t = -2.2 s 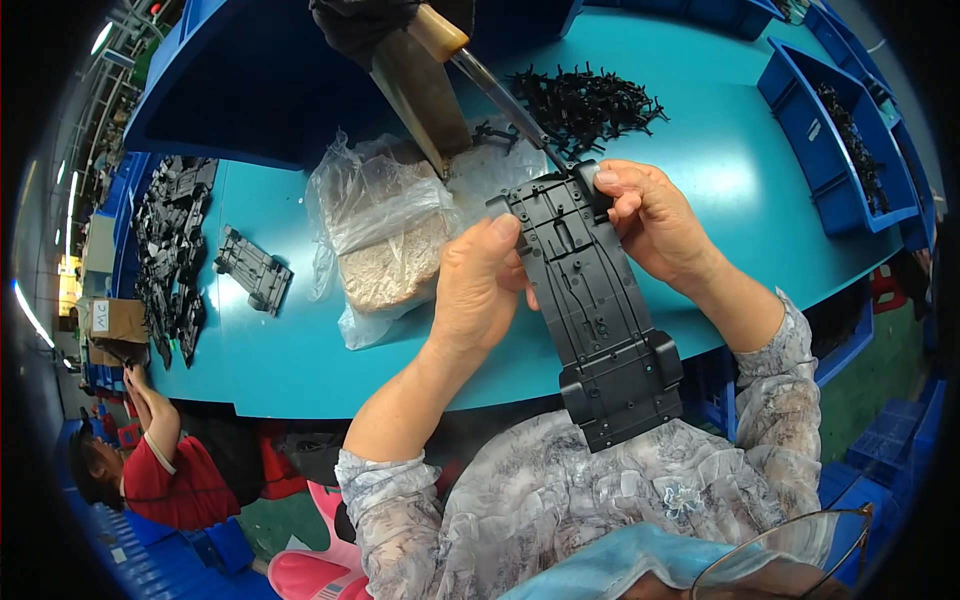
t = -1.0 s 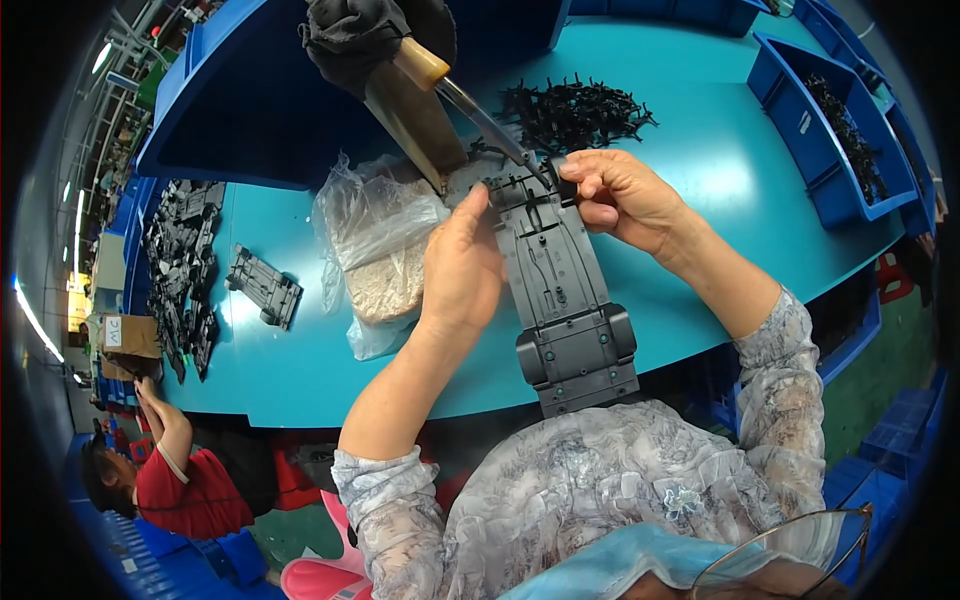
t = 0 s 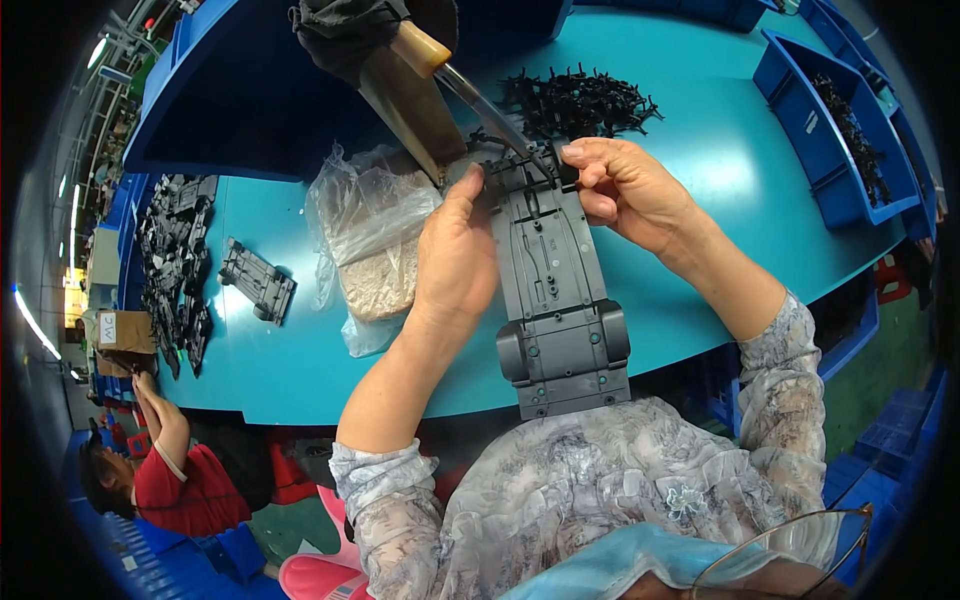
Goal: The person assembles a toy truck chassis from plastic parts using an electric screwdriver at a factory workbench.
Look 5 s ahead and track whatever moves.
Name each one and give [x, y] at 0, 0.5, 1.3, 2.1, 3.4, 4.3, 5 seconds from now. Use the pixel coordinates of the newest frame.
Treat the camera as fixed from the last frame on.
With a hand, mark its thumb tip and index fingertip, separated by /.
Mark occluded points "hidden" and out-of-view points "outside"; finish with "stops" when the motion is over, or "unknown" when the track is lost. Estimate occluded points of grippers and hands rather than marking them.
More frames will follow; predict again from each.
black truck chassis plate: [550, 282] [549, 281] [546, 282] [537, 281] [561, 276] [634, 293] [632, 293]
left hand: [470, 174]/[497, 165] [469, 173]/[499, 166] [471, 169]/[491, 165] [472, 166]/[504, 160] [484, 185]/[513, 176] [522, 203]/[577, 219] [516, 197]/[572, 211]
right hand: [576, 154]/[587, 169] [574, 153]/[596, 174] [578, 151]/[586, 170] [579, 155]/[577, 168] [579, 158]/[579, 166] [634, 159]/[638, 182] [636, 155]/[655, 181]

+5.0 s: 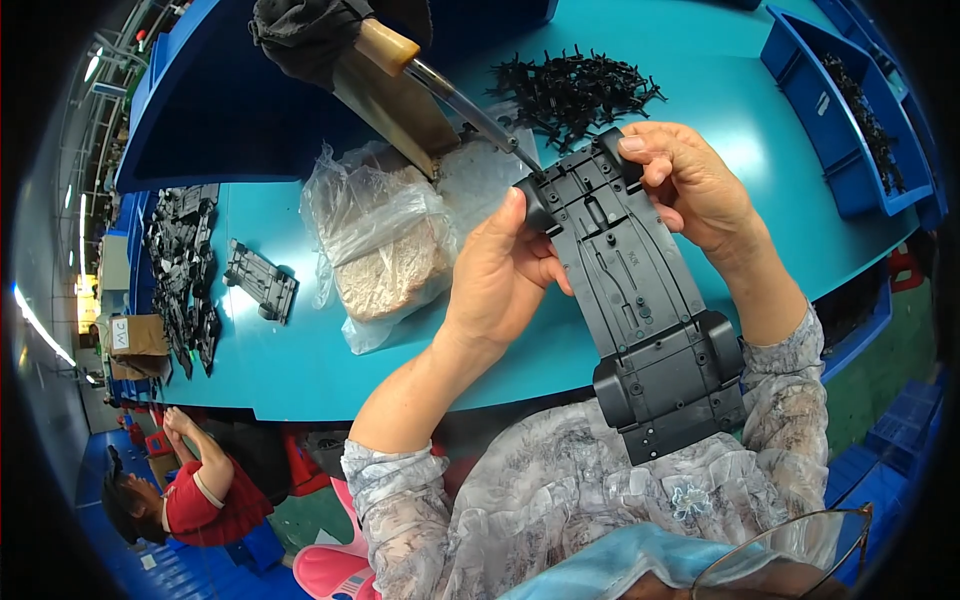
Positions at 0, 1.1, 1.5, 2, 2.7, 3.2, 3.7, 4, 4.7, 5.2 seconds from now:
black truck chassis plate: [630, 289] [629, 290] [628, 289] [631, 290] [630, 288] [617, 269] [613, 257] stops
left hand: [505, 191]/[566, 203] [505, 190]/[568, 202] [503, 192]/[567, 203] [506, 195]/[567, 207] [504, 195]/[568, 208] [509, 182]/[558, 191] [489, 158]/[525, 159] stops
right hand: [632, 142]/[653, 170] [632, 142]/[649, 170] [630, 144]/[649, 172] [629, 142]/[654, 174] [631, 145]/[640, 172] [614, 140]/[620, 156] [615, 130]/[592, 122] [617, 121]/[600, 120] [620, 118]/[618, 127] [617, 112]/[636, 138]

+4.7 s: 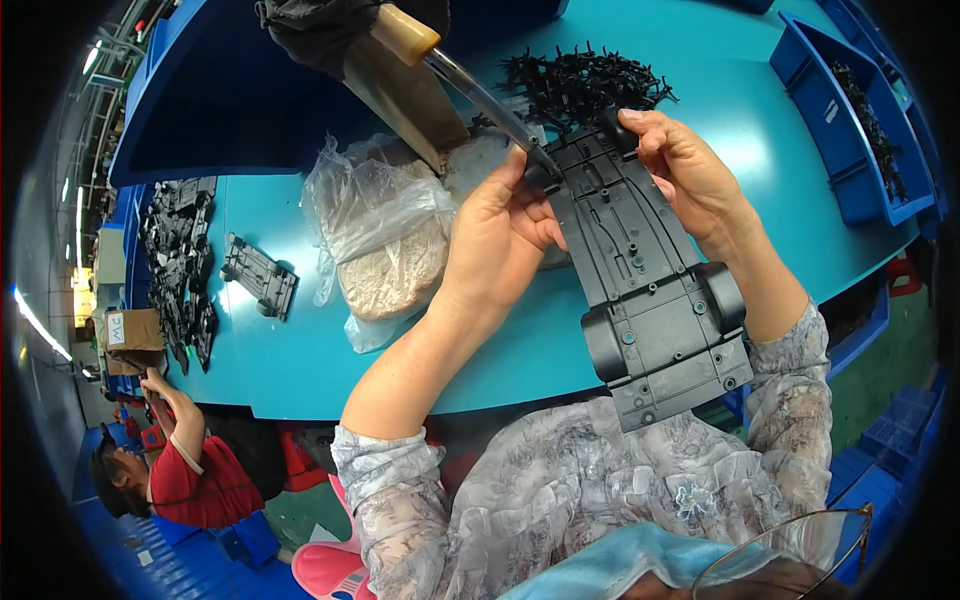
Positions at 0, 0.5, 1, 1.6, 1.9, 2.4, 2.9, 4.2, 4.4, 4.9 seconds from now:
black truck chassis plate: [633, 261] [630, 263] [629, 266] [624, 269] [610, 258] [613, 275] [350, 347] [313, 306] [313, 306] hidden
left hand: [504, 153]/[545, 154] [502, 151]/[539, 149] [501, 152]/[541, 151] [496, 151]/[535, 149] [505, 159]/[552, 166] [515, 198]/[556, 207] [269, 304]/[278, 290] [646, 381]/[691, 352] [673, 343]/[709, 303] [672, 346]/[686, 294]
right hand: [637, 119]/[635, 128] [634, 113]/[654, 141] [635, 116]/[653, 142] [635, 123]/[645, 146] [622, 128]/[633, 150] [610, 154]/[627, 174] [642, 110]/[640, 105] [788, 326]/[797, 320] [752, 354]/[758, 355] [767, 356]/[783, 361]

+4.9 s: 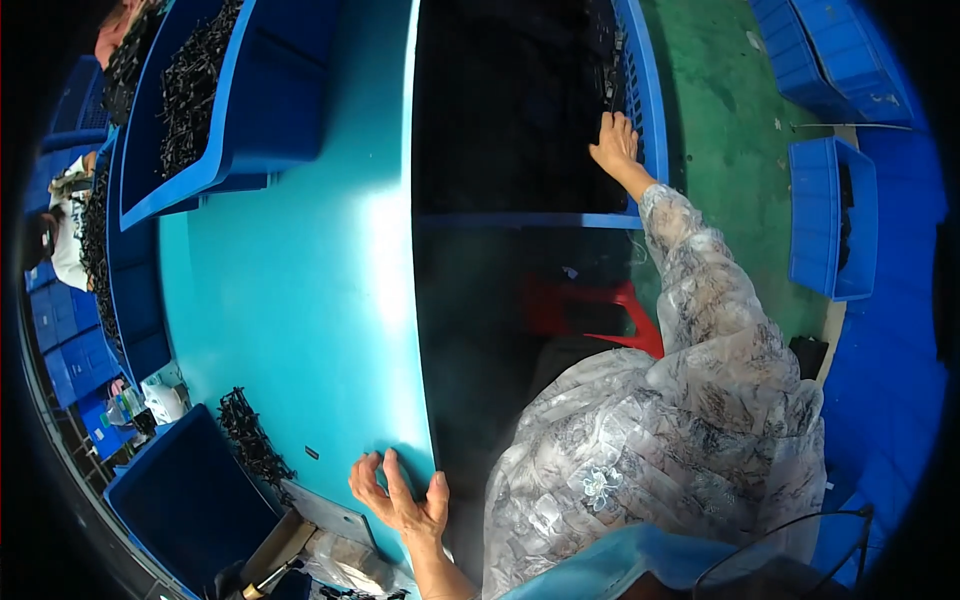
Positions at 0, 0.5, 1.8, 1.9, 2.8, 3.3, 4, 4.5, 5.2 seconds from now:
stack of black chassis plates: hidden hidden hidden hidden hidden [612, 45] [264, 328] [246, 259] [246, 259]
black truck chassis plate: hidden hidden hidden hidden hidden [580, 78] [212, 392] [240, 333] [199, 390]
left hand: [439, 474]/[393, 455] [442, 475]/[390, 460] [446, 482]/[392, 466] [446, 483]/[392, 466] [445, 476]/[394, 460] [441, 465]/[395, 449] [442, 460]/[395, 451] [444, 463]/[396, 454] [389, 470]/[361, 453]
right hand: [596, 145]/[610, 121] [574, 154]/[540, 136] [609, 125]/[611, 124] [608, 126]/[607, 125] [591, 99]/[574, 80] [616, 62]/[618, 31] [158, 370]/[165, 335] [214, 348]/[182, 301] [185, 386]/[155, 350]

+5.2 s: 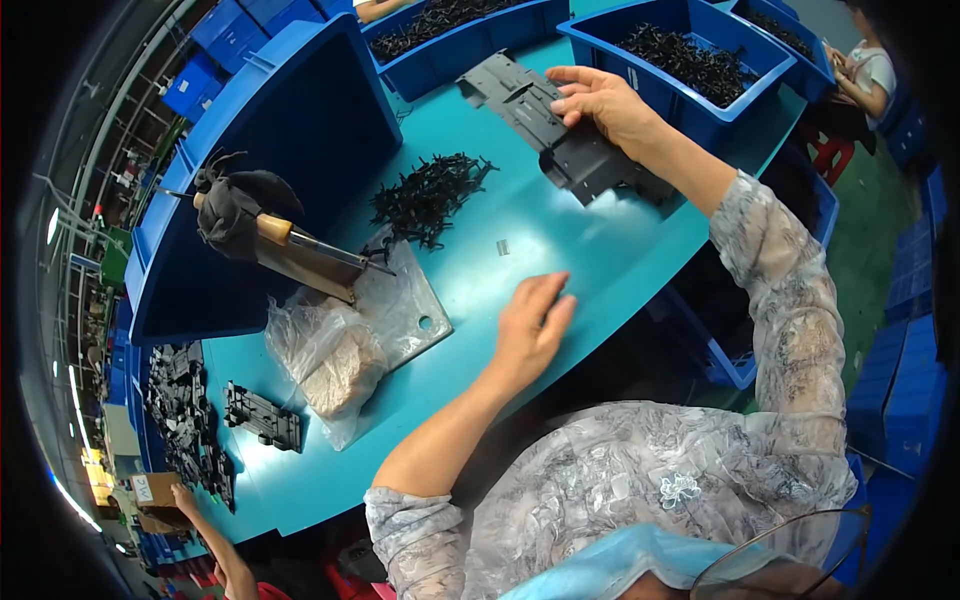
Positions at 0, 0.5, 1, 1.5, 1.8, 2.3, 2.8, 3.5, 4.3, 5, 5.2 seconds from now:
black truck chassis plate: [537, 123] [523, 341] [492, 357] [492, 356] [493, 356] [491, 350] [496, 357] [504, 352] stops
small black plastic axle piece: hidden hidden hidden [486, 185] [479, 177] [467, 243] [458, 296] [460, 306] [459, 306] [463, 305] [453, 303]
left hand: [573, 307]/[565, 279] [478, 308]/[479, 298] [461, 317]/[456, 294] [466, 319]/[459, 290] [468, 320]/[460, 291] [465, 320]/[456, 292] [468, 322]/[460, 295] [478, 321]/[460, 294] [486, 337]/[466, 294] [480, 326]/[470, 299] [464, 315]/[465, 305]
right hand: [560, 109]/[550, 78] [532, 302]/[532, 297] [493, 177]/[480, 170] [483, 181]/[485, 184] [479, 175]/[480, 184] [476, 240]/[475, 255] [478, 287]/[477, 279] [493, 293]/[479, 286] [478, 305]/[464, 292] [483, 309]/[468, 297] [481, 302]/[459, 288]

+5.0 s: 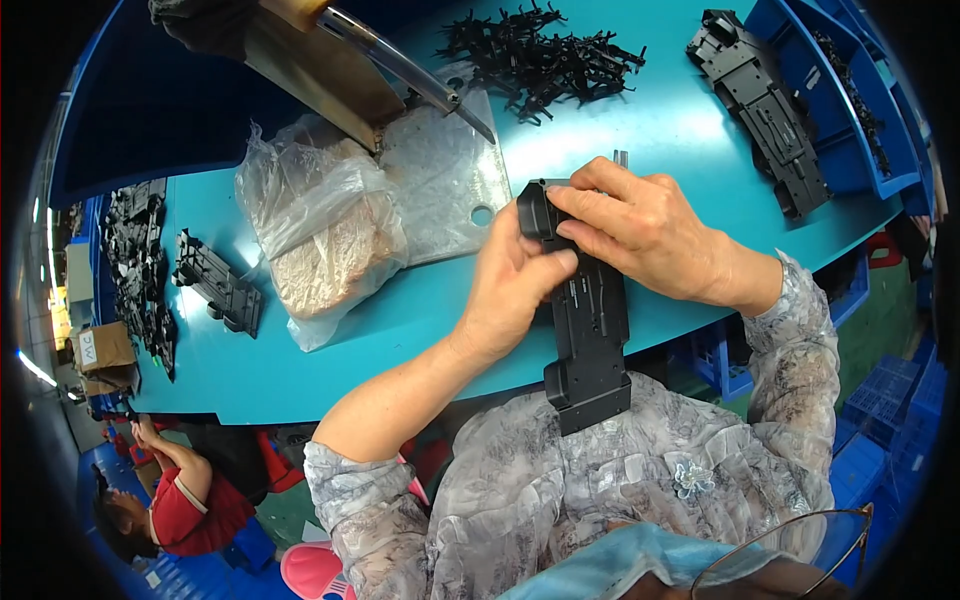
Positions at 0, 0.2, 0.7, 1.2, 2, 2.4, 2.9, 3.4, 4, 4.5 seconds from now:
black truck chassis plate: [583, 303] [580, 303] [577, 298] [573, 301] [572, 302] [572, 300] [606, 291] [603, 263] [565, 276] [548, 289]
left hand: [566, 254]/[554, 205] [549, 229]/[544, 210] [540, 227]/[539, 207] [537, 224]/[541, 204] [537, 225]/[539, 206] [534, 227]/[534, 205] [571, 254]/[552, 192] [518, 208]/[528, 193] [446, 189]/[484, 185] [419, 189]/[454, 184]
right hand: [580, 233]/[568, 209] [584, 224]/[563, 193] [594, 209]/[580, 187] [598, 221]/[577, 189] [595, 221]/[578, 189] [603, 230]/[574, 202] [576, 243]/[572, 206] [602, 158]/[570, 192] [556, 140]/[550, 164] [547, 142]/[531, 163]

